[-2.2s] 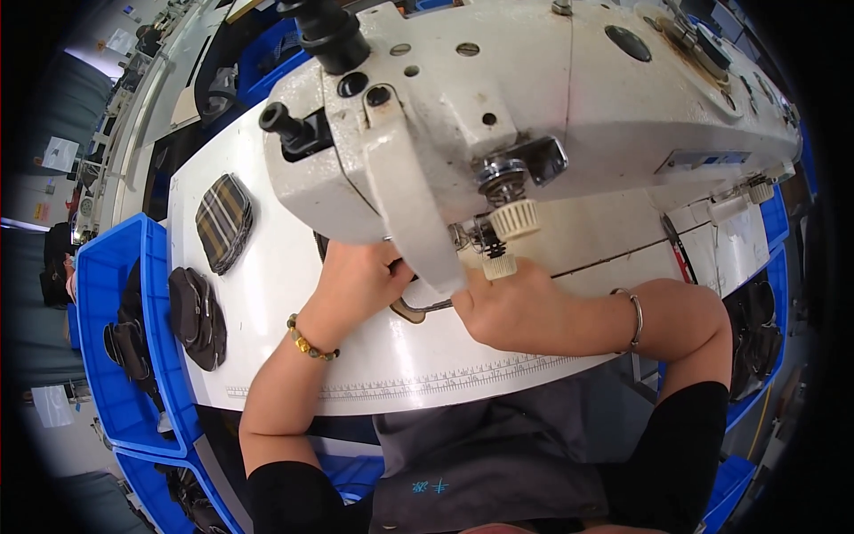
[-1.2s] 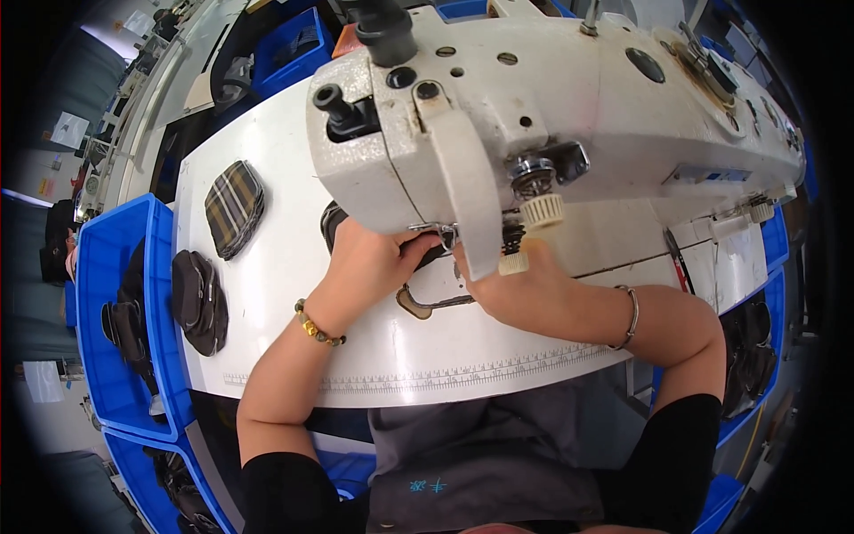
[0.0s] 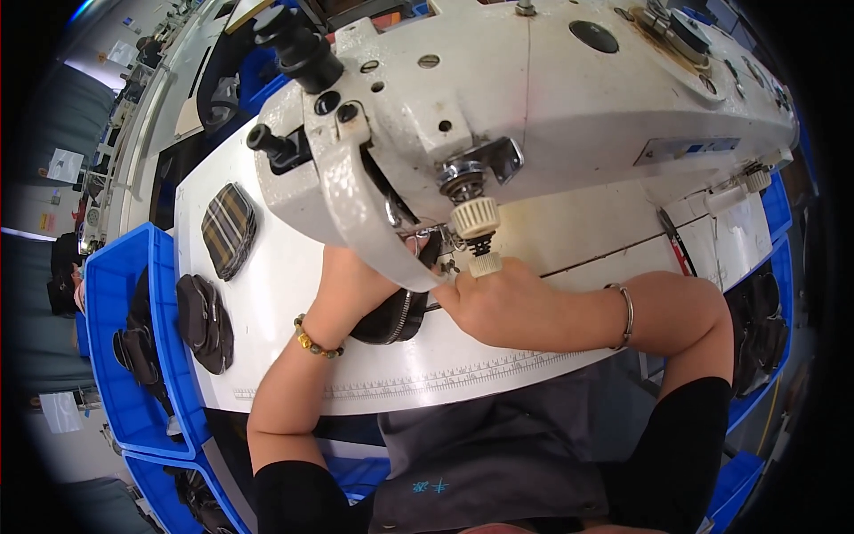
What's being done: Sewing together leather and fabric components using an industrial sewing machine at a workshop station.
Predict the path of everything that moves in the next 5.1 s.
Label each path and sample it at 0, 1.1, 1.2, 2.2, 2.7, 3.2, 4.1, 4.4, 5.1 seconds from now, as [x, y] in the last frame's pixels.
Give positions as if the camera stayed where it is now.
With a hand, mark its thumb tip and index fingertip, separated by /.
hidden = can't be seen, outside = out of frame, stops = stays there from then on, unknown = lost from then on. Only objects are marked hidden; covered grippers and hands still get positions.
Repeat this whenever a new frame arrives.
dark brown zippered pouch: [396, 304] [419, 304] [421, 304] [416, 281] [418, 272] [418, 266] [420, 253] stops
left hand: [414, 245]/[401, 236] [427, 308]/[420, 262] [428, 318]/[428, 271] [417, 315]/[439, 283] [421, 319]/[444, 284] [425, 278]/[434, 251] [415, 286]/[435, 268] [416, 279]/[434, 260] [392, 253]/[401, 244]
right hand: [469, 304]/[453, 279] [465, 272]/[469, 269] [465, 274]/[469, 270] [479, 345]/[464, 314] [478, 346]/[463, 316] [474, 322]/[473, 305] [463, 320]/[448, 298] [464, 310]/[462, 296] [460, 300]/[465, 295]

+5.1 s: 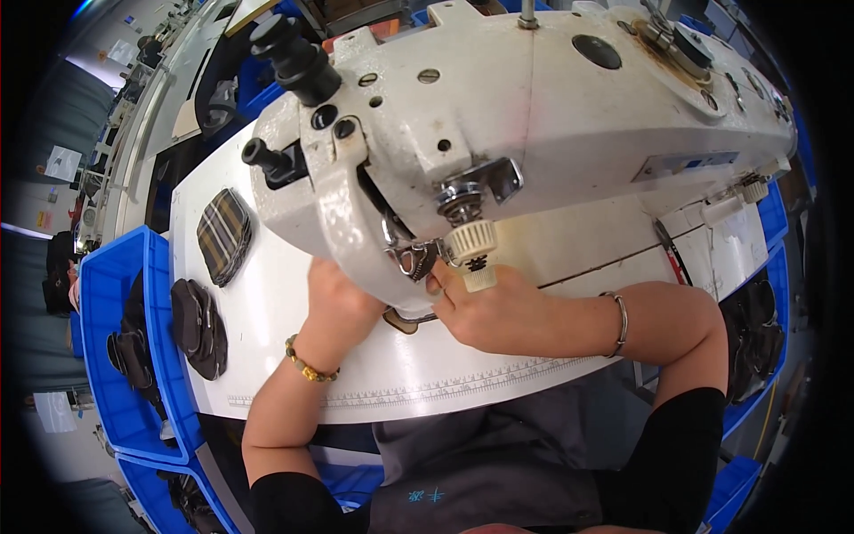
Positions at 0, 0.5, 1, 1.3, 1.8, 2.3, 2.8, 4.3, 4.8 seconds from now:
dark brown zippered pouch: [411, 262] [409, 263] [412, 264] [408, 264] [404, 271] [399, 271] [385, 285] [409, 279] [408, 276]
left hand: [388, 263]/[397, 254] [390, 286]/[402, 263] [406, 294]/[425, 265] [406, 294]/[423, 270] [415, 291]/[433, 256] [408, 301]/[425, 272] [425, 300]/[437, 261] [422, 309]/[435, 294] [421, 318]/[439, 295]
right hand: [456, 310]/[461, 305] [456, 305]/[454, 294] [449, 319]/[442, 303] [448, 321]/[443, 306] [453, 308]/[447, 295] [447, 325]/[449, 313] [456, 315]/[461, 310] [457, 348]/[459, 330] [455, 352]/[461, 337]

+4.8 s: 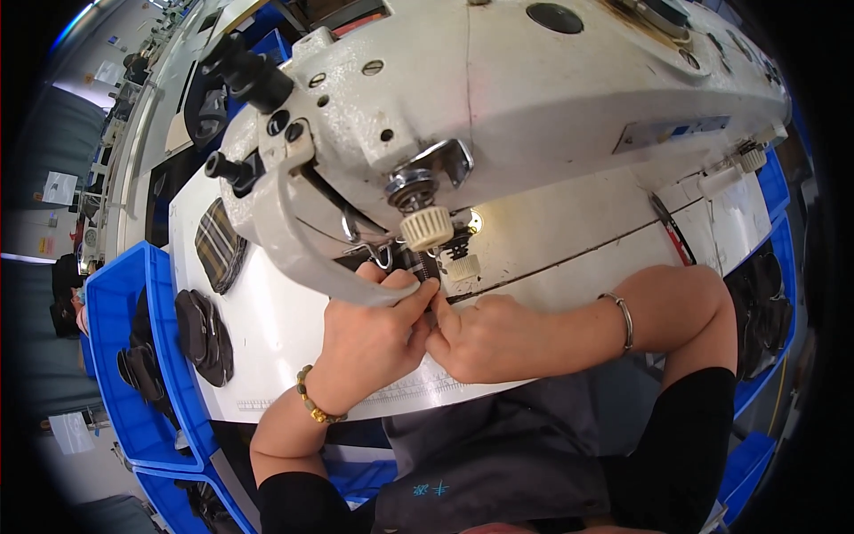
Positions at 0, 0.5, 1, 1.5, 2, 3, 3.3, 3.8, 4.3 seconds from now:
dark brown zippered pouch: [400, 270] [367, 275] [377, 300] [380, 295] [383, 301] [389, 306] [390, 306] [401, 310] [389, 305]
left hand: [417, 311]/[433, 287] [416, 284]/[421, 252] [378, 269]/[397, 252] [381, 271]/[412, 253] [378, 275]/[406, 259] [416, 270]/[413, 253] [413, 283]/[417, 258] [413, 276]/[412, 260] [395, 252]/[396, 236]
right hand: [454, 343]/[459, 327] [450, 299]/[454, 294] [454, 298]/[463, 298] [451, 307]/[462, 305] [450, 307]/[458, 304] [446, 305]/[451, 300] [446, 305]/[445, 296] [453, 296]/[458, 296] [451, 292]/[442, 278]

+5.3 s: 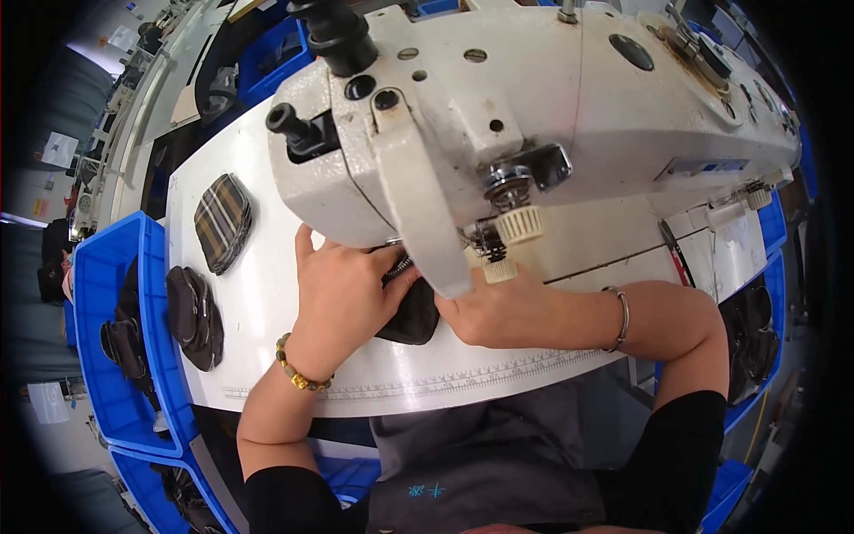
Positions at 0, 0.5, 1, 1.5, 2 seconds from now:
dark brown zippered pouch: [407, 304] [414, 306] [414, 302] [408, 283] [375, 345]
left hand: [417, 271]/[400, 248] [419, 273]/[420, 249] [416, 268]/[404, 242] [395, 237]/[385, 217] [365, 320]/[356, 312]
right hand: [463, 306]/[449, 281] [460, 305]/[464, 296] [462, 279]/[467, 278] [469, 287]/[474, 286] [438, 353]/[431, 319]

